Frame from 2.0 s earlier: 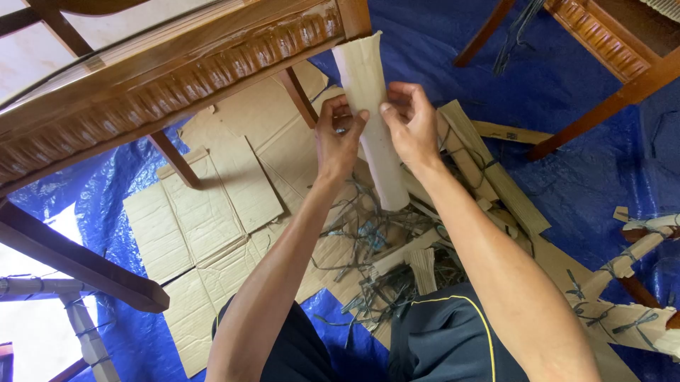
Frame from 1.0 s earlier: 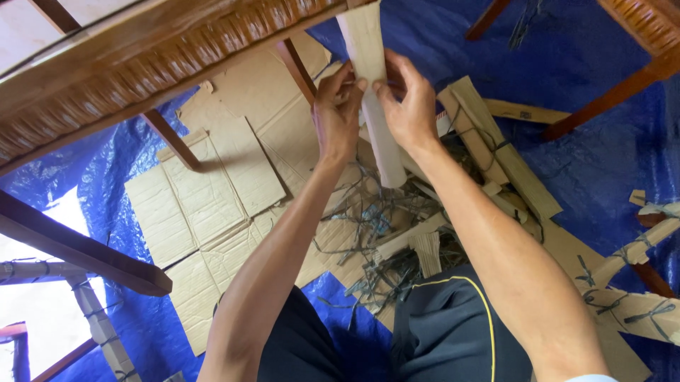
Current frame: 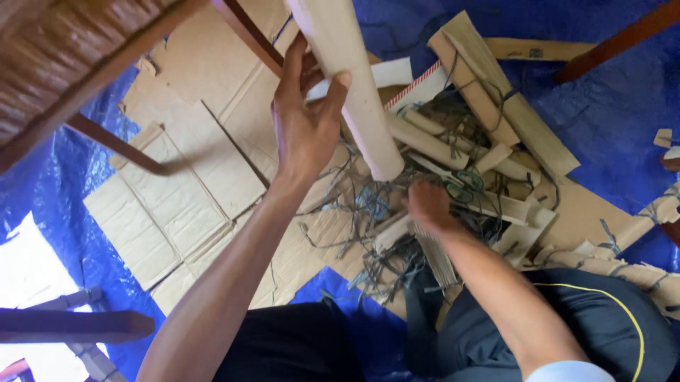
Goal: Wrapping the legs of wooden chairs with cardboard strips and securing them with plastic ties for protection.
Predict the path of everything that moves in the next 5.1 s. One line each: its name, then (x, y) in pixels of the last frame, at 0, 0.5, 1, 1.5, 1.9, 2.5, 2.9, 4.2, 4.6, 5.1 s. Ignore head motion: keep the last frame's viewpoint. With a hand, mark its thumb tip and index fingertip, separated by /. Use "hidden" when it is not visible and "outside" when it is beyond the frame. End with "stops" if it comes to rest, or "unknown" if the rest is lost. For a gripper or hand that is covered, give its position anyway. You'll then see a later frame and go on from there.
folded cardboard strip: (353, 87) (348, 114) (351, 113) (356, 98) (357, 90) (377, 115) (338, 101) (333, 118) (362, 189) (329, 79)
teal and black scissors: (463, 186) (463, 186) (463, 186) (453, 191) (464, 187) outside outside hidden hidden hidden
left hand: (347, 77)/(311, 27) (337, 74)/(299, 27) (334, 71)/(293, 21) (338, 73)/(287, 19) (330, 73)/(286, 13) (314, 83)/(293, 31) (298, 78)/(269, 27) (352, 92)/(302, 40) (370, 295)/(365, 291) unknown
right hand: (402, 201)/(417, 197) (415, 157)/(413, 163) (440, 156)/(439, 129) (451, 194)/(476, 165) (456, 192)/(486, 170) outside outside (303, 32)/(336, 6) (314, 40)/(337, 26) (329, 40)/(354, 33)

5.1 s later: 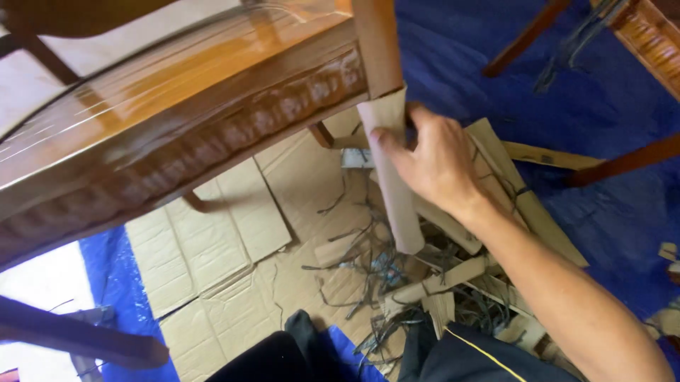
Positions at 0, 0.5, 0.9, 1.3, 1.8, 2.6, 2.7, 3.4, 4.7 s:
folded cardboard strip: (394, 175) (387, 213) (392, 220) (418, 194) (405, 199) stops
grey plastic tie: hidden hidden hidden hidden (354, 96) (372, 86) (371, 85) (375, 104) (365, 105)
right hand: (379, 128)/(398, 123) (362, 110)/(377, 90) (367, 114)/(378, 92) (361, 112)/(388, 86) (373, 90)/(374, 88) (386, 81)/(389, 87) (384, 82)/(389, 87) (369, 114)/(356, 91) (375, 103)/(368, 101)

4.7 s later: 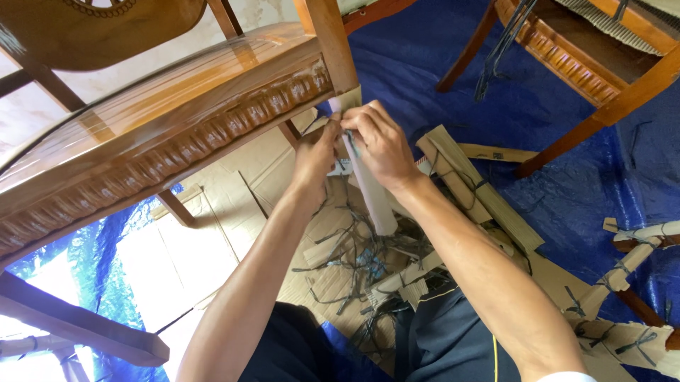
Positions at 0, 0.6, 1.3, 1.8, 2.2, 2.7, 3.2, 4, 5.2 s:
grey plastic tie: (344, 127) (354, 119) (350, 120) (339, 121) (346, 110) (348, 124) (357, 121) stops
left hand: (336, 119)/(345, 144) (314, 122)/(327, 118) (307, 119)/(320, 119) (338, 123)/(342, 124) (356, 112)/(354, 108) (344, 128)/(348, 113) (348, 121)/(349, 113) (353, 119)/(354, 136) (334, 113)/(341, 114)
right hand: (351, 125)/(346, 123) (387, 111)/(385, 118) (368, 115)/(365, 113) (358, 112)/(355, 112) (353, 124)/(349, 116) (355, 127)/(352, 124) (364, 110)/(364, 109) (350, 126)/(366, 119) (376, 124)/(381, 126)

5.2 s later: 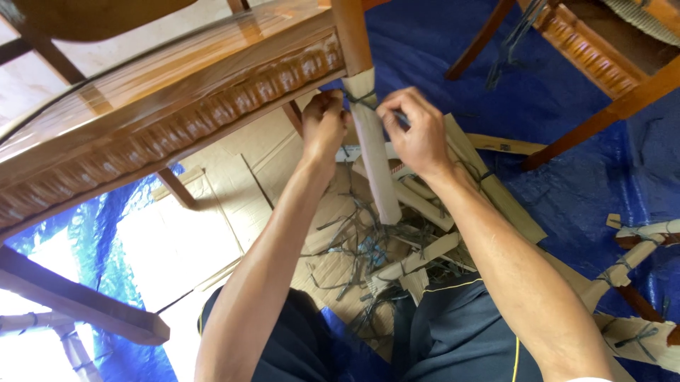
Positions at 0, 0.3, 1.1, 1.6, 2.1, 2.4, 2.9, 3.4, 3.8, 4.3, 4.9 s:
grey plastic tie: (361, 100) (374, 93) stops
grey plastic tie: hidden hidden hidden (370, 233) (430, 235) (386, 169) (363, 116) (365, 124) (358, 116) (352, 121) (369, 129)
left hand: (336, 97)/(344, 99) (334, 116)/(340, 122) (381, 256)/(381, 247) (371, 245)/(372, 238) (396, 228)/(394, 229) (383, 176)/(384, 177) (337, 127)/(335, 115) (363, 127)/(365, 118) (349, 118)/(342, 119) (344, 130)/(342, 127) (367, 140)/(373, 124)
right hand: (380, 109)/(385, 112) (387, 129)/(396, 110) (411, 183)/(411, 173) (422, 183)/(426, 172) (395, 177)/(393, 179) (390, 167)/(390, 180) (459, 116)/(450, 117) (404, 125)/(398, 123) (411, 127)/(408, 134) (389, 148)/(390, 156) (374, 133)/(377, 135)

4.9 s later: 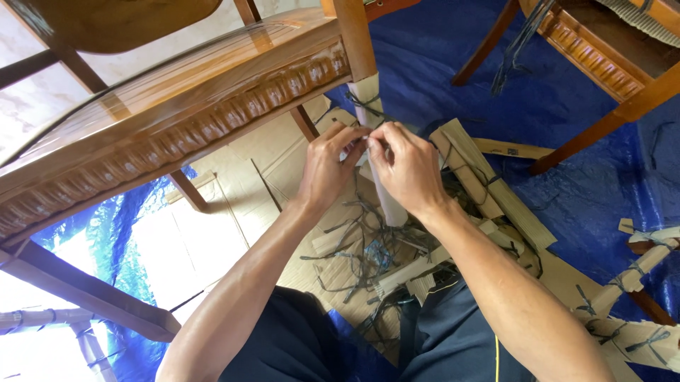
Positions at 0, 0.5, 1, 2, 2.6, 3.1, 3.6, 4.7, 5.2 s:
left hand: (365, 146)/(371, 130) (363, 145)/(369, 133) (357, 141)/(364, 120) (346, 133)/(359, 121) (359, 128)/(364, 145) (338, 128)/(347, 126) (329, 117)/(336, 118) (374, 139)/(376, 126) (366, 135)/(367, 127)
right hand: (372, 138)/(375, 141) (389, 131)/(375, 130) (376, 133)/(370, 127) (365, 142)/(361, 138) (366, 139)/(372, 134) (380, 131)/(386, 130) (396, 127)/(400, 128) (381, 133)/(388, 130) (373, 134)/(373, 128)

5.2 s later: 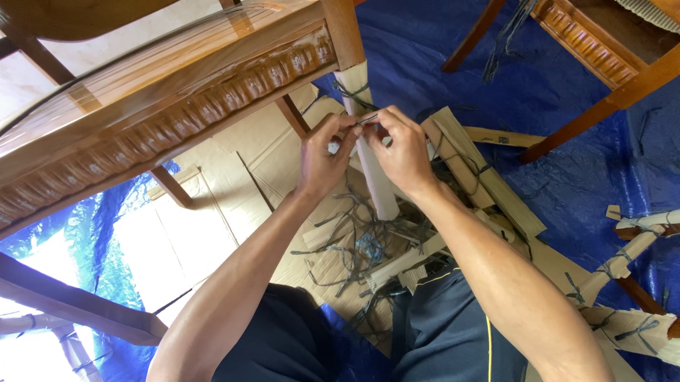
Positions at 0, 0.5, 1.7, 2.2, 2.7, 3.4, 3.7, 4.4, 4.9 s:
grey plastic tie: (362, 122) (362, 120) (358, 127) (365, 108) (359, 118) (356, 118) (358, 117) (352, 120) (354, 121)
left hand: (358, 130)/(359, 122) (348, 131)/(352, 123) (345, 139)/(352, 132) (372, 140)/(377, 127) (349, 131)/(352, 113) (354, 130)/(350, 121) (352, 130)/(348, 120) (343, 134)/(333, 126) (354, 136)/(347, 121)
right hand: (366, 129)/(365, 123) (369, 128)/(370, 127) (361, 124)/(361, 122) (362, 138)/(356, 127) (360, 126)/(358, 124) (360, 127)/(360, 118) (361, 131)/(359, 120) (359, 129)/(358, 126) (352, 125)/(358, 130)

